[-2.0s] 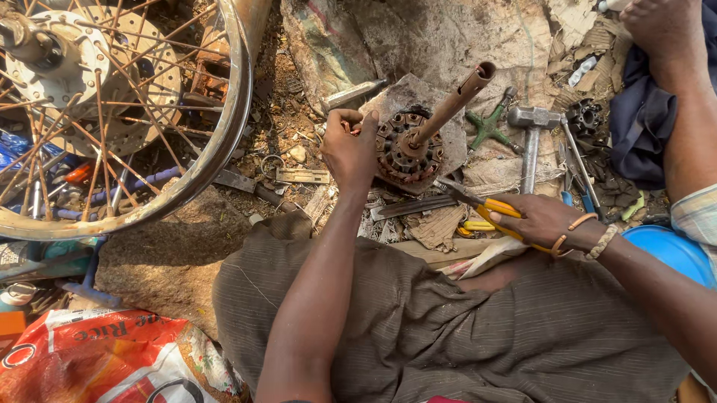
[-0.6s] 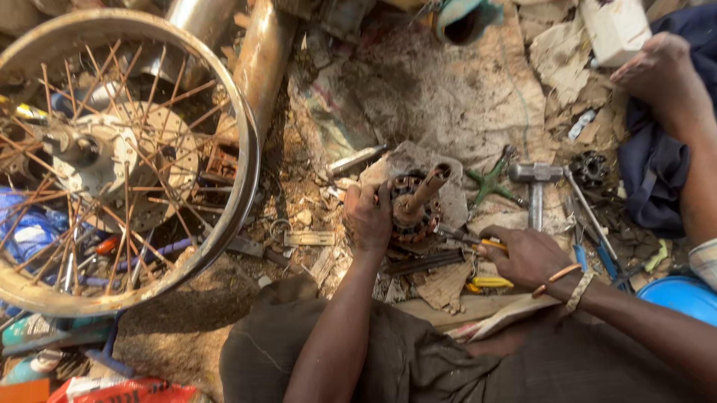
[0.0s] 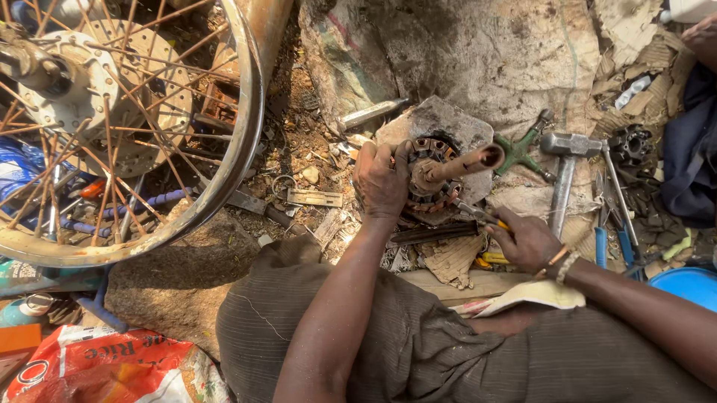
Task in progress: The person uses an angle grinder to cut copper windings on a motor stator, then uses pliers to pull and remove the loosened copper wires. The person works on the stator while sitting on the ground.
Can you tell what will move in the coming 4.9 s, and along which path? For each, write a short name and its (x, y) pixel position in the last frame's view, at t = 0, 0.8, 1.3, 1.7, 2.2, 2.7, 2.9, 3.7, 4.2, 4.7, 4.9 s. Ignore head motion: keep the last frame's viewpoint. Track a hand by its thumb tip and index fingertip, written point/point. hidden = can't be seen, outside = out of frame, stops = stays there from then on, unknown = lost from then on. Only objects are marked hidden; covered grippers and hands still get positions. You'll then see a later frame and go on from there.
motor stator with rusty shaft: (429, 176) (428, 171) (429, 170) (434, 167) (438, 164) (432, 172) stops
yellow-handled pliers: (491, 219) (497, 222) (497, 215) (500, 213) (502, 210) (505, 225) (491, 234) (501, 295) (556, 310) (569, 241) (527, 244)
small clump of copper wire: hidden hidden hidden hidden hidden hidden hidden (410, 296) outside hidden hidden
left hand: (408, 142)/(395, 158) (407, 144)/(394, 159) (405, 143)/(393, 156) (404, 143)/(393, 157) (405, 143)/(391, 159) (406, 142)/(395, 156) (403, 142)/(393, 159) (426, 343)/(422, 325) outside outside (385, 257)/(376, 251)
right hand: (490, 224)/(497, 218) (486, 226)/(500, 218) (481, 237)/(494, 190) (510, 237)/(520, 200) (499, 228)/(515, 208) (475, 242)/(483, 258) (479, 246)/(481, 252) (518, 313)/(514, 291) (509, 280)/(504, 278) (566, 258)/(567, 248) (528, 263)/(530, 238)

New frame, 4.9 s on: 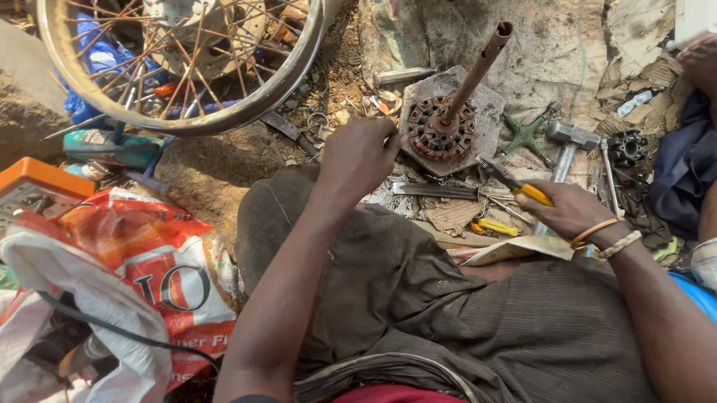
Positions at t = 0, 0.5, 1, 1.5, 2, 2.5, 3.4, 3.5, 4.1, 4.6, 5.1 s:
yellow-handled pliers: (519, 187) (493, 182) (499, 185) (496, 168) (498, 174) (495, 172) (497, 162) (498, 166) (504, 153) (499, 153) (511, 180)
left hand: (399, 141)/(391, 143) (443, 94)/(445, 87) (443, 100)/(438, 97) (435, 92)/(420, 100) (433, 92)/(420, 102) (433, 92)/(422, 98) (427, 87)/(414, 97) (428, 87)/(415, 98) (426, 88)/(413, 101) (427, 91)/(415, 104) (425, 108)/(421, 121)
right hand: (516, 198)/(523, 188) (488, 188)/(495, 177) (497, 193)/(509, 186) (490, 176)/(506, 172) (489, 177)/(500, 179) (479, 168)/(501, 172) (480, 174)/(494, 172) (485, 176)/(497, 179) (499, 165)/(510, 138) (485, 169)/(501, 177) (506, 192)/(513, 188)

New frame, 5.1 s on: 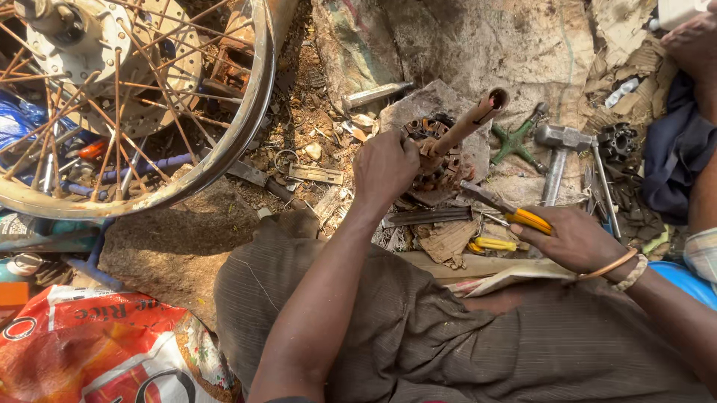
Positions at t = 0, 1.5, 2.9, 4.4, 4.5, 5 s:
yellow-handled pliers: (511, 212) (502, 192) (496, 211) (502, 185) (502, 185) (497, 199)
left hand: (408, 141)/(405, 155) (415, 118)/(401, 129) (411, 119)/(402, 126) stops
right hand: (508, 229)/(512, 217) (496, 206)/(518, 203) (492, 226)/(497, 208) (515, 192)/(514, 167) (506, 198)/(512, 170) (486, 206)/(499, 222)

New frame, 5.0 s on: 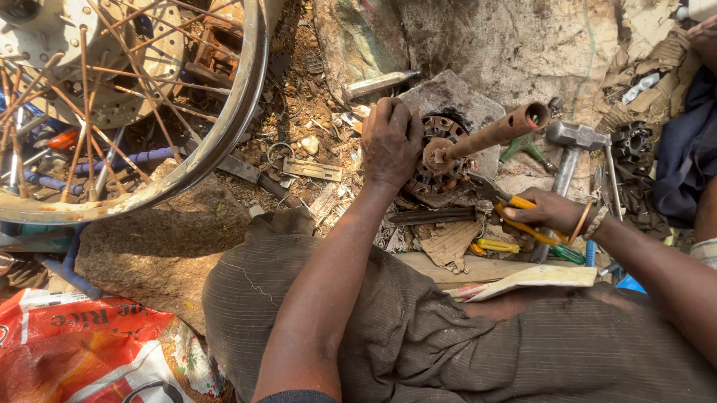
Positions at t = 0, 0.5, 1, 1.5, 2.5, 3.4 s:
motor stator with rusty shaft: (440, 156) (435, 161) (434, 161) (435, 158) (436, 156) (439, 175)
yellow-handled pliers: (506, 204) (513, 200) (506, 204) (508, 200) (509, 199) (451, 238)
left hand: (418, 112)/(407, 116) (419, 115)/(408, 118) (417, 111)/(407, 116) (415, 112)/(406, 117) (417, 113)/(406, 118) (439, 182)/(442, 193)
right hand: (494, 212)/(506, 228) (529, 215)/(527, 198) (508, 221)/(512, 219) (499, 217)/(506, 223) (507, 214)/(509, 199) (456, 263)/(466, 237)

